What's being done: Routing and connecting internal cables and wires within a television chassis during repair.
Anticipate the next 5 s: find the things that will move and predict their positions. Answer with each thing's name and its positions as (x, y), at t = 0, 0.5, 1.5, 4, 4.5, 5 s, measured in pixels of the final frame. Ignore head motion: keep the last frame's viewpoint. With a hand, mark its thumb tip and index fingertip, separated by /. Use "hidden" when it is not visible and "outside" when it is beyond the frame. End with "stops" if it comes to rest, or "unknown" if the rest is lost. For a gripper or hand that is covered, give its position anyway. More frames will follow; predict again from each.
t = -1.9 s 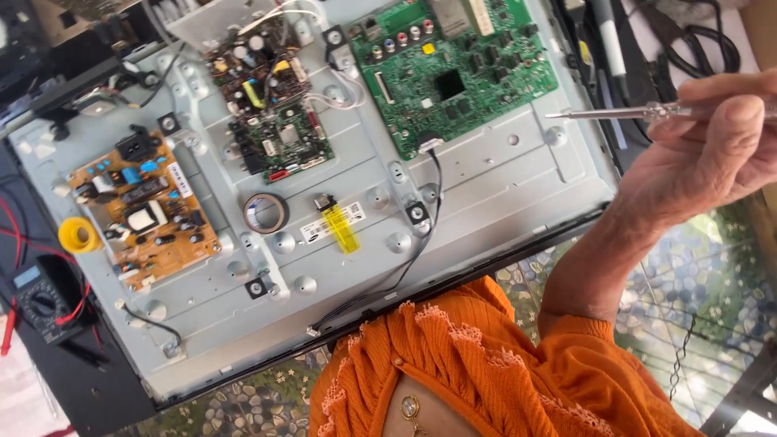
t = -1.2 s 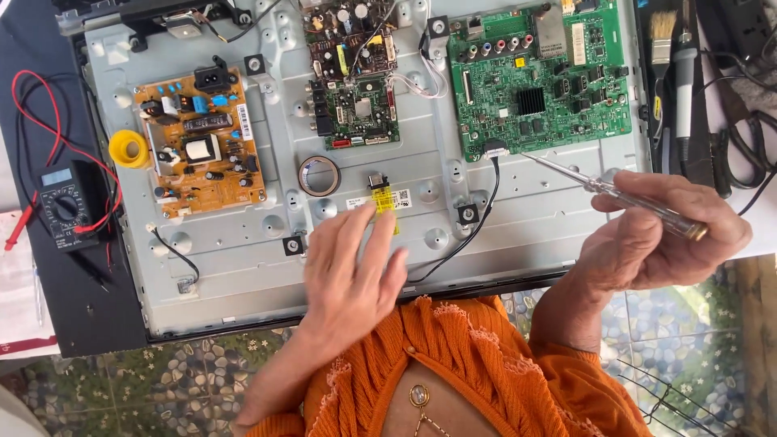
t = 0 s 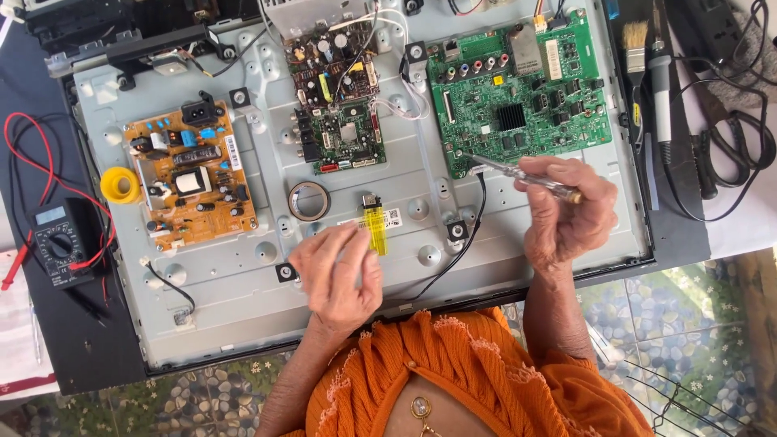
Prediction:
clear-handled tester screwdriver: (522, 176) (566, 193) (694, 227) hidden hidden hidden
yellow lighter: (374, 225) (374, 225) (345, 234) (385, 225) stops
left hand: (373, 253)/(371, 231) (295, 293)/(282, 277) (355, 238)/(342, 221) (395, 216)/(380, 200) stops
right hand: (532, 183)/(551, 173) (607, 204)/(625, 190) (759, 258)/(757, 239) unknown

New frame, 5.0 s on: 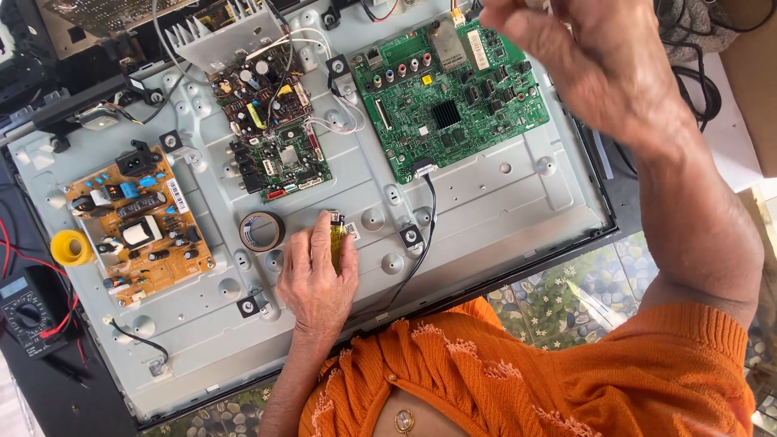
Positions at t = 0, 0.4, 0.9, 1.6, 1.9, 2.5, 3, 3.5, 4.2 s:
clear-handled tester screwdriver: hidden (503, 135) (386, 177) (313, 180) (328, 173) (378, 153) (385, 157) (401, 156) (414, 146)
left hand: (346, 230)/(325, 215) (344, 237)/(323, 223) (347, 262)/(342, 248) (344, 288)/(349, 286) (321, 321)/(330, 317) outside (180, 347)/(157, 330) (291, 247)/(240, 214) (282, 249)/(226, 218)
right hand: (513, 21)/(496, 15) (476, 152)/(456, 116) (368, 196)/(348, 160) (334, 219)/(324, 203) (352, 216)/(337, 203) (394, 197)/(388, 179) (400, 198)/(395, 179) (414, 201)/(410, 181) (422, 196)/(428, 172)

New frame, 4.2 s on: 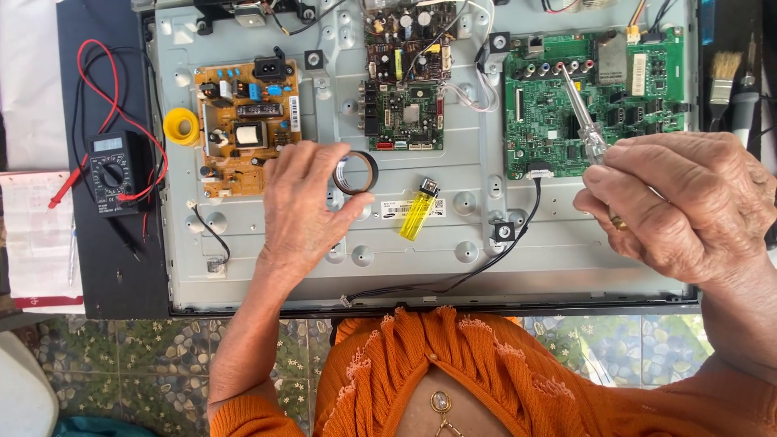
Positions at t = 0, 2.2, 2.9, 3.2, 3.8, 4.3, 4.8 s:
clear-handled tester screwdriver: (594, 143) hidden outside outside outside (708, 32) (691, 32)
yellow lighter: (419, 209) (434, 207) stops
left hand: (375, 200)/(344, 151) (429, 212)/(424, 197) (452, 211)/(430, 191) stops

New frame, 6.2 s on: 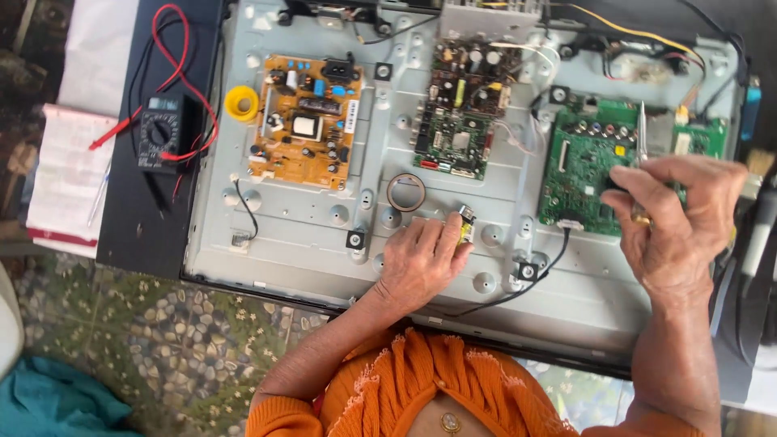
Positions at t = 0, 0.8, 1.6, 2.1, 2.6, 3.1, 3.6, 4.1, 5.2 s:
clear-handled tester screwdriver: (641, 164) (703, 195) outside (773, 276) (699, 305) (693, 305) (649, 265) (649, 285) (624, 267)
left hand: (472, 241)/(455, 214) (479, 240)/(463, 217) (484, 244)/(470, 217) (526, 249)/(512, 219) (521, 249)/(511, 225) (518, 249)/(509, 229) (517, 250)/(508, 231) stops
right hand: (601, 198)/(610, 172) (713, 206)/(716, 182) outside (776, 293)/outside (706, 313)/(723, 319) (697, 311)/(706, 318) (647, 261)/(655, 268) (640, 283)/(645, 291) (621, 274)/(620, 275)

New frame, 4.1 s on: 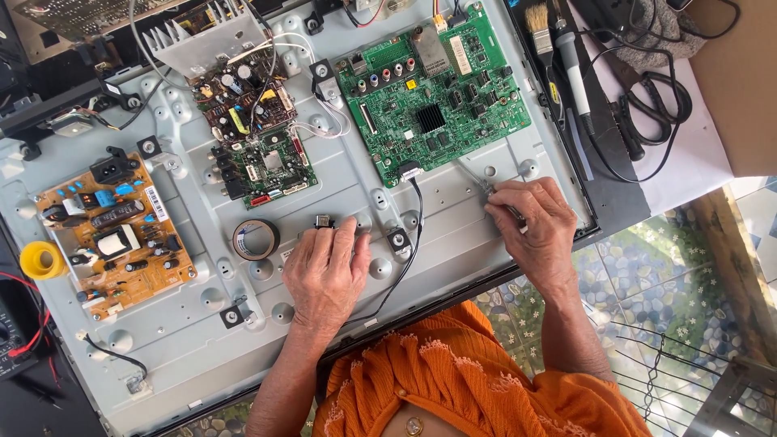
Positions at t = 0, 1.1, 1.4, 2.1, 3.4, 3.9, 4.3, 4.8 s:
clear-handled tester screwdriver: (490, 191) (463, 188) (437, 182) (447, 194) (380, 248) (290, 271) (321, 208) (332, 205)
yellow lighter: (323, 226) (323, 226) (323, 226) (323, 226) (323, 226) (323, 226) (317, 246) (318, 235)
left hand: (364, 235)/(352, 223) (364, 236)/(351, 226) (364, 236)/(351, 226) (364, 235)/(352, 226) (364, 235)/(353, 219) (277, 269)/(254, 259) (338, 260)/(315, 246) (330, 243)/(309, 239)
right hand: (483, 194)/(490, 198) (465, 195)/(464, 197) (440, 190)/(439, 193) (453, 195)/(451, 201) (391, 260)/(389, 251) (282, 299)/(262, 261) (306, 233)/(309, 194) (310, 241)/(307, 198)

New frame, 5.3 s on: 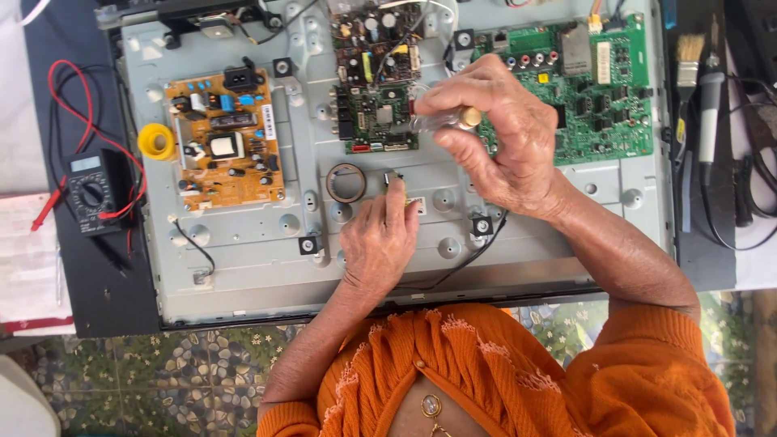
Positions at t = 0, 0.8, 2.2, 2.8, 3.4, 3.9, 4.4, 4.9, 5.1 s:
clear-handled tester screwdriver: (437, 121) (431, 17) outside (427, 6) (421, 6) (421, 4) (416, 3) (421, 24) (420, 29)
yellow lighter: (391, 185) (398, 202) stops
left hand: (414, 197)/(395, 188) (367, 136)/(352, 73) (388, 113)/(353, 48) (390, 111)/(357, 48) (389, 109)/(361, 48) (386, 104)/(362, 47) (382, 103)/(357, 48) stops
right hand: (439, 141)/(428, 106) (448, 9)/outside (435, 15)/outside (431, 23)/outside (427, 21)/(425, 2) (428, 18)/(423, 5) (425, 18)/(424, 3) (437, 16)/outside (437, 15)/outside

